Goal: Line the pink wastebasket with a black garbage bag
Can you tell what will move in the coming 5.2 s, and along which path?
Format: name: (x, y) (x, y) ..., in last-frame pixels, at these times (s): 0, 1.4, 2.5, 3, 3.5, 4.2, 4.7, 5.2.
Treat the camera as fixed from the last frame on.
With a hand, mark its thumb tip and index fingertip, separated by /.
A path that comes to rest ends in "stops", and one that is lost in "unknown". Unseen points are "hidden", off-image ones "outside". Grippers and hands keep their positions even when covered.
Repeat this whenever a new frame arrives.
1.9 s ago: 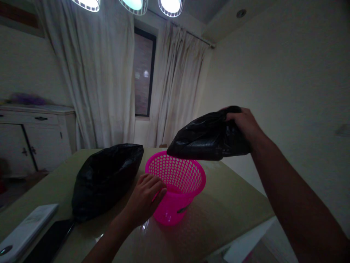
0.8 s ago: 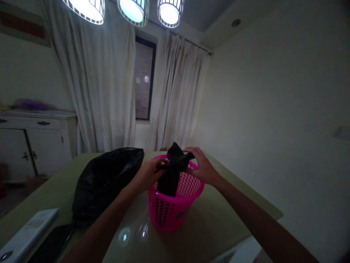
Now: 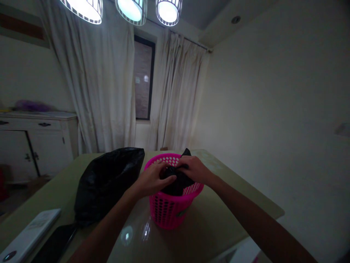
black garbage bag: (176, 179) (173, 176) (171, 178) (156, 178) (147, 189) (145, 205) (163, 211) (166, 189)
left hand: (175, 175)/(172, 172) (155, 170)/(158, 167) (159, 172)/(158, 168) (133, 190)/(129, 183) (137, 198)/(130, 187) (145, 227)/(135, 206) unknown
right hand: (178, 170)/(175, 170) (189, 164)/(182, 162) (183, 163)/(179, 159) (185, 165)/(181, 159) (176, 175)/(177, 170) (173, 179)/(166, 177) (206, 225)/(203, 206) (195, 168)/(194, 166)

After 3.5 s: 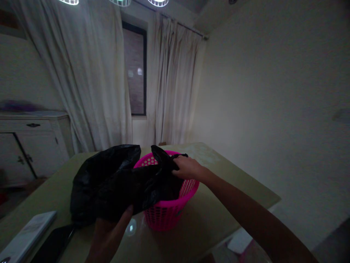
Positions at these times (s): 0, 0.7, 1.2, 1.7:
black garbage bag: (143, 186) (141, 204) (161, 207) (163, 184)
left hand: (131, 197)/(125, 185) (142, 226)/(132, 204) unknown
right hand: (173, 170)/(174, 165) (169, 175)/(163, 173) (204, 219)/(201, 200) (193, 162)/(192, 160)

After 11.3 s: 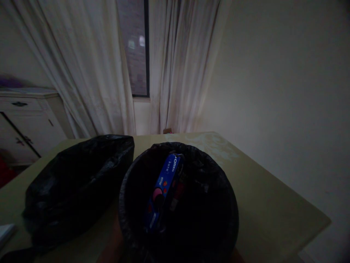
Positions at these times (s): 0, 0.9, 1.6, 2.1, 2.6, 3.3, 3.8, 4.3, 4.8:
black garbage bag: hidden (173, 210) (174, 215) (174, 249) outside hidden hidden hidden hidden
pink plastic wastebasket: hidden (172, 217) (174, 223) outside hidden hidden hidden hidden hidden

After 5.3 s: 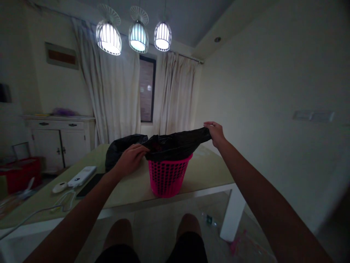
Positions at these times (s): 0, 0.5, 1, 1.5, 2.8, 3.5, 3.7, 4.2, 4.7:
left hand: (145, 152)/(150, 153) (147, 159)/(145, 161) (144, 140)/(144, 141) (160, 128)/(154, 118) (148, 135)/(150, 132) (147, 137)/(146, 127) (151, 149)/(148, 130) (154, 131)/(153, 130) (170, 150)/(164, 135)
right hand: (203, 125)/(204, 124) (200, 129)/(200, 130) (204, 134)/(206, 133) (181, 136)/(186, 119) (210, 127)/(209, 123) (202, 129)/(198, 128) (198, 136)/(195, 129) (192, 128)/(203, 118) (161, 146)/(160, 145)

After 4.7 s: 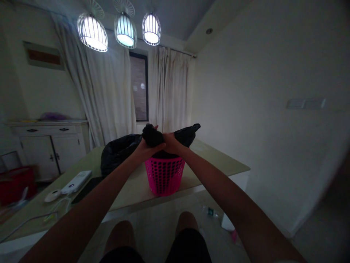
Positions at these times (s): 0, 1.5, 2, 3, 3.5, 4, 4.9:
black garbage bag: (168, 142) (167, 145) (166, 144) (163, 145) stops
left hand: (165, 147)/(158, 132) (167, 129)/(165, 131) (165, 134)/(161, 135) (159, 131)/(159, 137) (157, 132)/(158, 137) (156, 133)/(156, 141) (155, 136)/(159, 127)

